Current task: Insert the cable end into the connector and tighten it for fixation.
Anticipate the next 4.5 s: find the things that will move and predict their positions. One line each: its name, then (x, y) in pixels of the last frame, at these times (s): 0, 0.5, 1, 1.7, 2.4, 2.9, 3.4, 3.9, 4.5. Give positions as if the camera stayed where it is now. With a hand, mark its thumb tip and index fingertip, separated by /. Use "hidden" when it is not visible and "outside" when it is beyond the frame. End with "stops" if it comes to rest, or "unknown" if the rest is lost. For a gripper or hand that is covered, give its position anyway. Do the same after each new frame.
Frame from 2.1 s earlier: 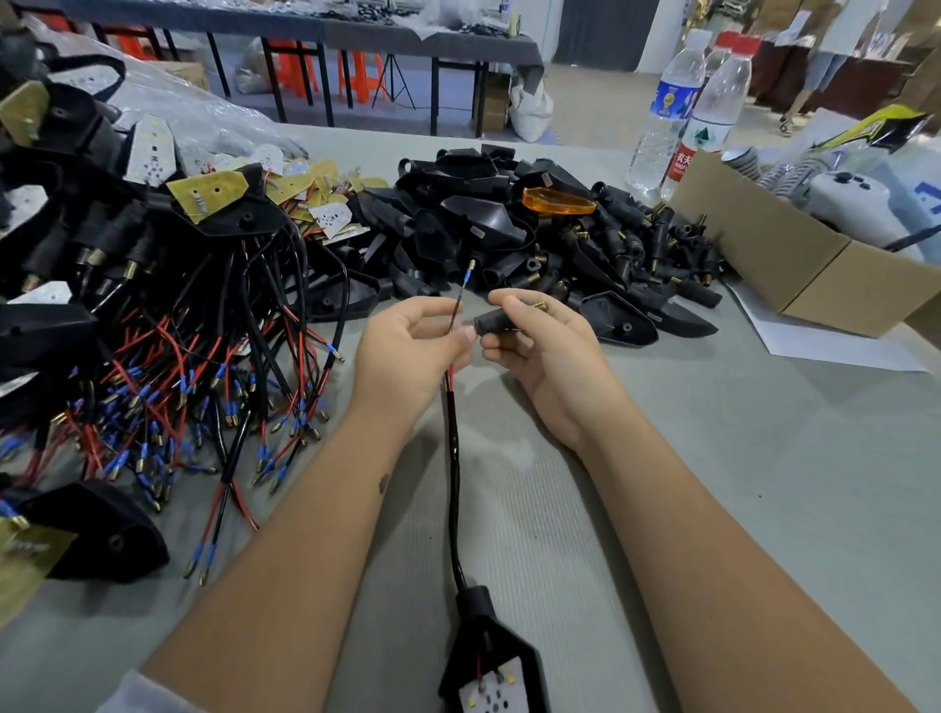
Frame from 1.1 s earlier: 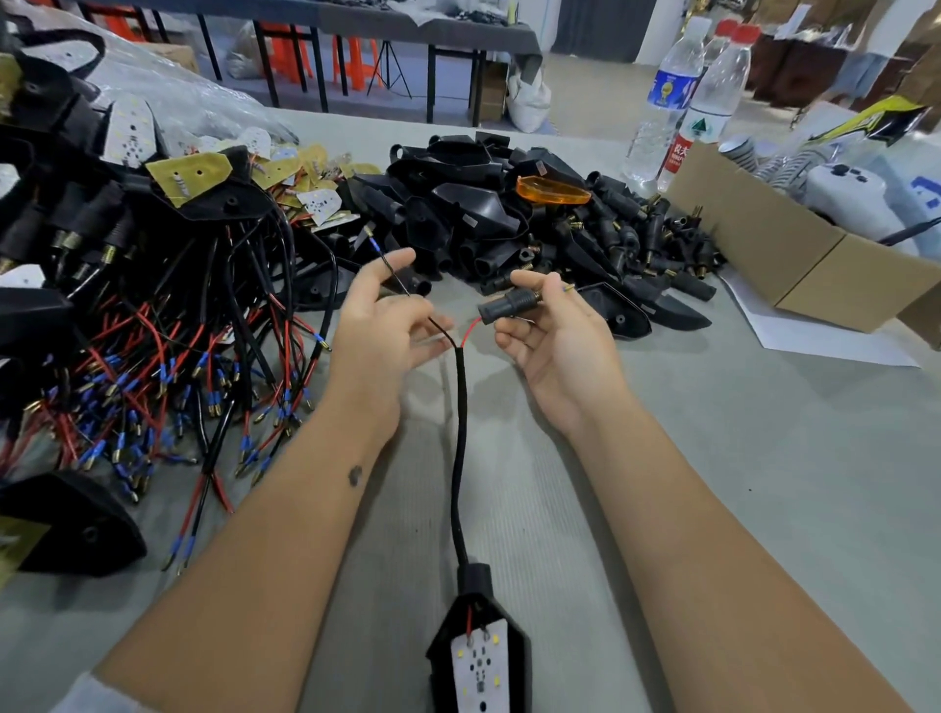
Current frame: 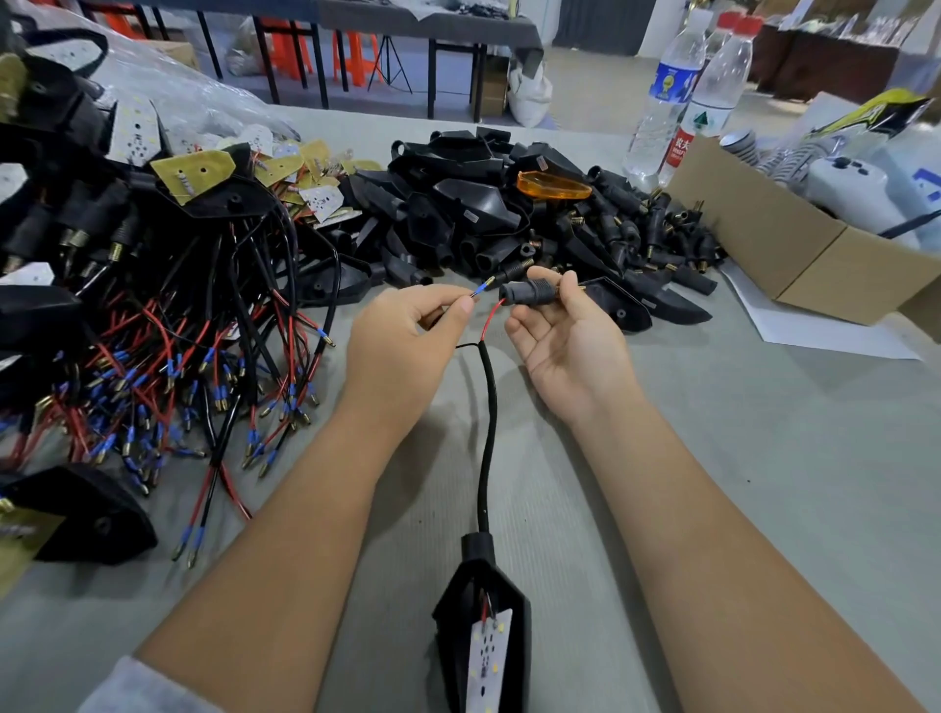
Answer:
black lamp housing with LED board and cable: (484, 635) (498, 644) (500, 642) (502, 643) (501, 639) (500, 633) (495, 631) (493, 646) (490, 643)
black cylindrical threaded connector: (528, 293) (516, 295) (503, 300) (494, 301) (494, 293) (494, 294) (500, 298) (499, 311) (503, 310)
left hand: (463, 294)/(480, 297) (470, 304)/(486, 309) (466, 313)/(471, 319) (458, 308)/(466, 309) (456, 303)/(461, 301) (464, 311)/(454, 315) (470, 318)/(457, 283) (486, 328)/(496, 301) (484, 324)/(489, 336)
right hand: (562, 275)/(525, 272) (553, 272)/(515, 275) (536, 272)/(501, 279) (527, 277)/(493, 275) (495, 297)/(508, 268) (495, 295)/(505, 282) (545, 268)/(503, 278) (542, 270)/(496, 279) (546, 267)/(513, 268)

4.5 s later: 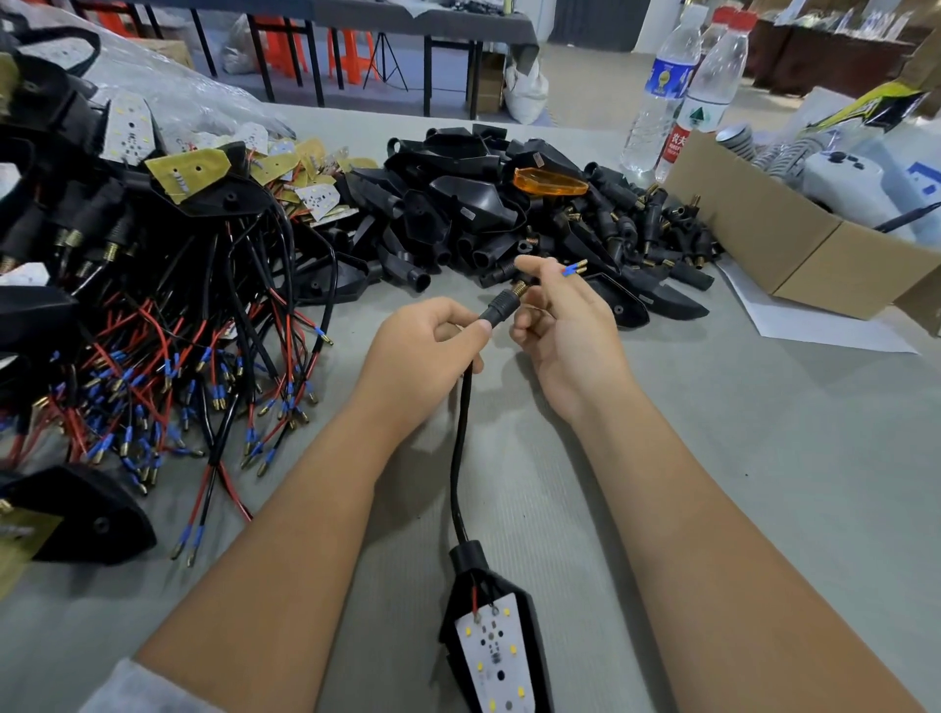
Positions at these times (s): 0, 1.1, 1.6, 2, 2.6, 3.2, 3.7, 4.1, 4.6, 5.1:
black lamp housing with LED board and cable: (491, 638) (433, 614) (422, 596) (411, 574) (403, 584) (401, 558) (402, 521) (404, 501) (410, 468) (424, 436)
black cylindrical threaded connector: (501, 306) (532, 311) (521, 305) (524, 298) (533, 297) (515, 299) (521, 297) (512, 302) (505, 299) (530, 296)
left hand: (482, 321)/(487, 332) (502, 349)/(489, 329) (484, 323)/(455, 307) (483, 309)/(453, 298) (495, 322)/(478, 306) (486, 329)/(485, 311) (489, 342)/(482, 291) (483, 320)/(486, 325) (481, 323)/(491, 358) (477, 327)/(494, 362)
right hand: (543, 263)/(510, 264) (546, 264)/(522, 289) (521, 269)/(522, 282) (509, 278)/(518, 275) (503, 281)/(522, 296) (490, 295)/(498, 297) (498, 292)/(518, 270) (492, 297)/(509, 275) (480, 306)/(491, 293) (528, 272)/(534, 287)

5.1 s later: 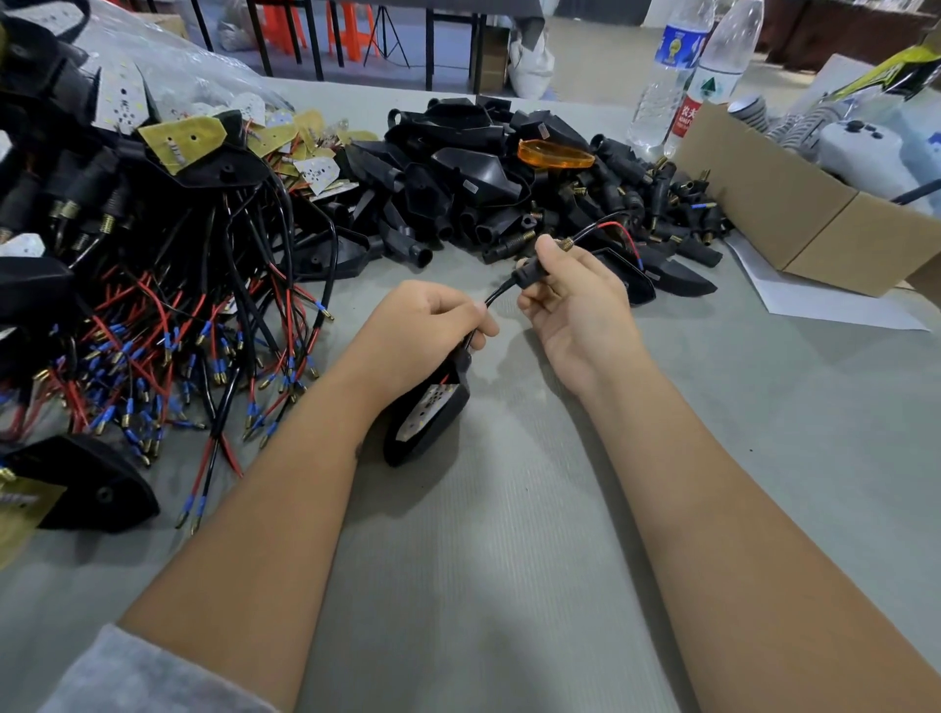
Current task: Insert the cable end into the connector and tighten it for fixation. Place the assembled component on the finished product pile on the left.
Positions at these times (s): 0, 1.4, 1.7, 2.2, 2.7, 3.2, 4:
black lamp housing with LED board and cable: (426, 412) (434, 382) (442, 365) (407, 292) (345, 226) (370, 225) outside
black cylindrical threaded connector: (534, 271) (505, 300) (514, 293) (503, 261) (426, 249) (397, 295) (5, 117)
left hand: (479, 301)/(497, 337) (488, 307)/(493, 341) (490, 304)/(503, 327) (381, 235)/(414, 246) (314, 229)/(359, 225) (390, 263)/(396, 249) (41, 84)/(49, 82)
right hand: (531, 246)/(537, 261) (570, 234)/(541, 253) (595, 232)/(562, 241) (599, 230)/(574, 232) (494, 276)/(478, 265) (428, 360)/(386, 358) outside

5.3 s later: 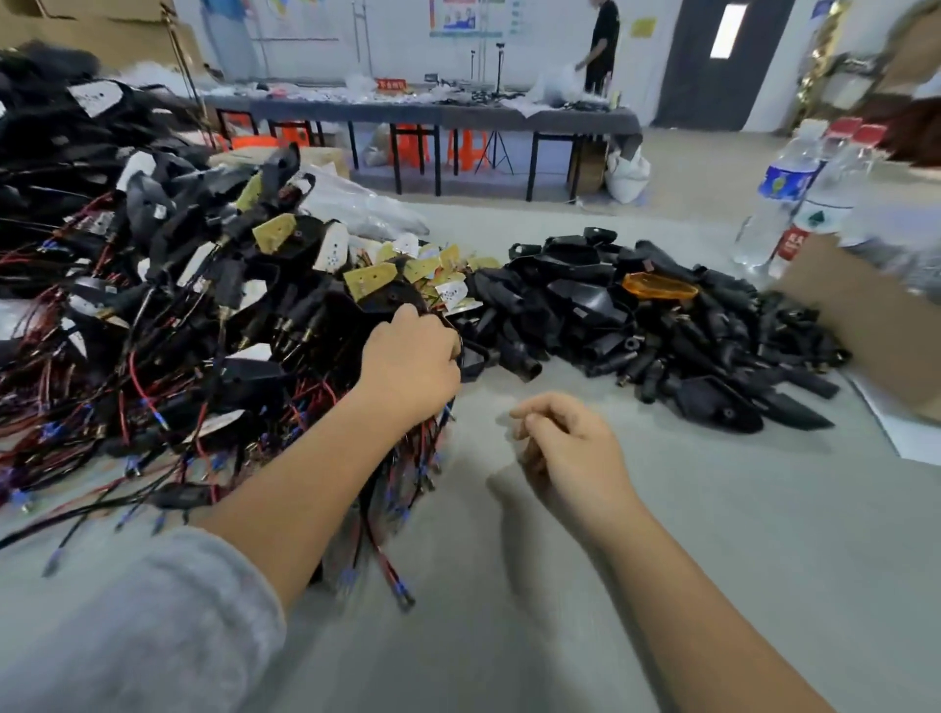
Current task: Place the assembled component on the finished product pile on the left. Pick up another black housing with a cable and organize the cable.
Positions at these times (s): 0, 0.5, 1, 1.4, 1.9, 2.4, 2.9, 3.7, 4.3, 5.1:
LED board with black cable and red/black leads: hidden hidden hidden hidden (508, 289) (631, 394) (643, 372) (749, 393) (731, 396) (747, 407)
black plastic lamp housing shell: (716, 404) (716, 404) (716, 404) (716, 404) (716, 404) (716, 404) (716, 404) (716, 404) (716, 404) (627, 404)
left hand: (450, 350)/(453, 347) (389, 351)/(378, 311) (365, 335)/(364, 343) (395, 352)/(379, 325) (512, 291)/(530, 296) (607, 411)/(632, 422) (573, 386)/(534, 420) (595, 398)/(580, 414) (576, 394)/(568, 412) (575, 376)/(569, 340)
right hand: (528, 429)/(505, 425) (528, 433)/(506, 434) (532, 435)/(505, 432) (534, 430)/(509, 429) (569, 386)/(538, 390) (660, 360)/(635, 367) (666, 359)/(662, 355) (659, 367)/(646, 371) (642, 367)/(635, 373) (651, 370)/(638, 384)

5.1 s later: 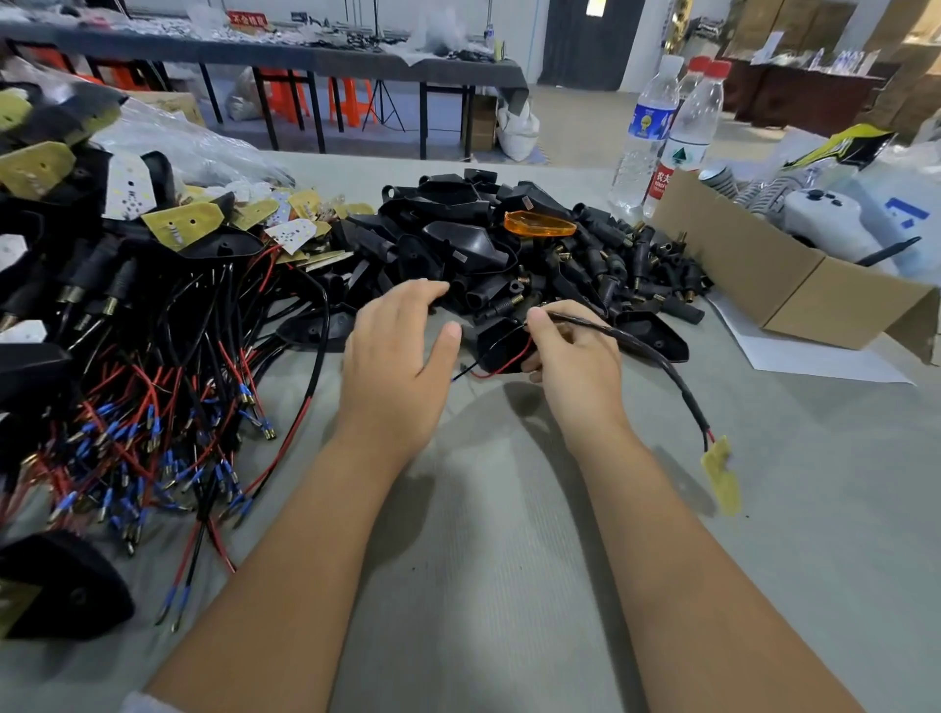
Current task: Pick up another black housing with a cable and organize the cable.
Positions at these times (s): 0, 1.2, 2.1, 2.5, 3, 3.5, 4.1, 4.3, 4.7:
LED board with black cable and red/black leads: (625, 337) (607, 338) (650, 331) (630, 338) (641, 330) (604, 329) (615, 373) (616, 375) (593, 369)
black plastic lamp housing shell: (504, 345) (472, 346) (471, 319) (470, 314) (490, 344) (534, 319) (493, 328) (485, 332) (464, 335)
left hand: (451, 322)/(444, 284) (444, 326)/(466, 316) (437, 332)/(452, 307) (440, 339)/(447, 311) (484, 365)/(483, 321) (424, 328)/(435, 342) (425, 353)/(426, 337) (425, 342)/(430, 336) (358, 345)/(379, 334)
right hand: (533, 309)/(521, 326) (515, 306)/(506, 303) (524, 300)/(515, 308) (504, 308)/(497, 317) (497, 316)/(493, 321) (532, 308)/(501, 319) (522, 317)/(508, 306) (517, 314)/(503, 305) (513, 321)/(503, 322)

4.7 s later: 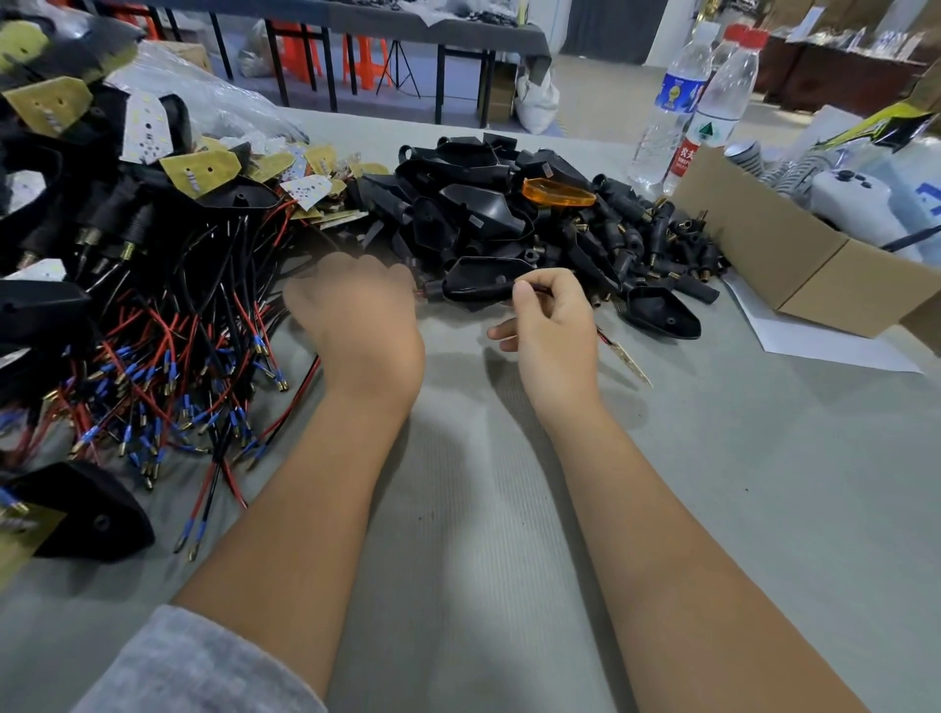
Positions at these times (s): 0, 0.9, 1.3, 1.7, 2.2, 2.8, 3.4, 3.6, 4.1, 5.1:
LED board with black cable and red/black leads: (603, 338) (469, 294) (453, 270) (468, 270) (475, 268) (480, 295) (477, 297) (478, 297) (470, 235) (430, 298)
black plastic lamp housing shell: (485, 278) (499, 269) (437, 252) (451, 255) (472, 261) (498, 283) (514, 288) (522, 289) (552, 281) (449, 395)
left hand: (370, 303)/(391, 293) (436, 288)/(446, 278) (379, 279)/(388, 269) (391, 283)/(404, 274) (417, 296)/(428, 282) (456, 304)/(451, 279) (461, 304)/(465, 290) (463, 303)/(472, 287) (440, 283)/(468, 279) (415, 264)/(441, 266)
right hand: (526, 287)/(516, 286) (484, 293)/(479, 239) (479, 295)/(494, 240) (555, 279)/(613, 242) (575, 271)/(562, 286) (545, 274)/(532, 281) (520, 278)/(530, 287) (521, 285)/(572, 280) (555, 278)/(559, 287) (445, 393)/(487, 368)

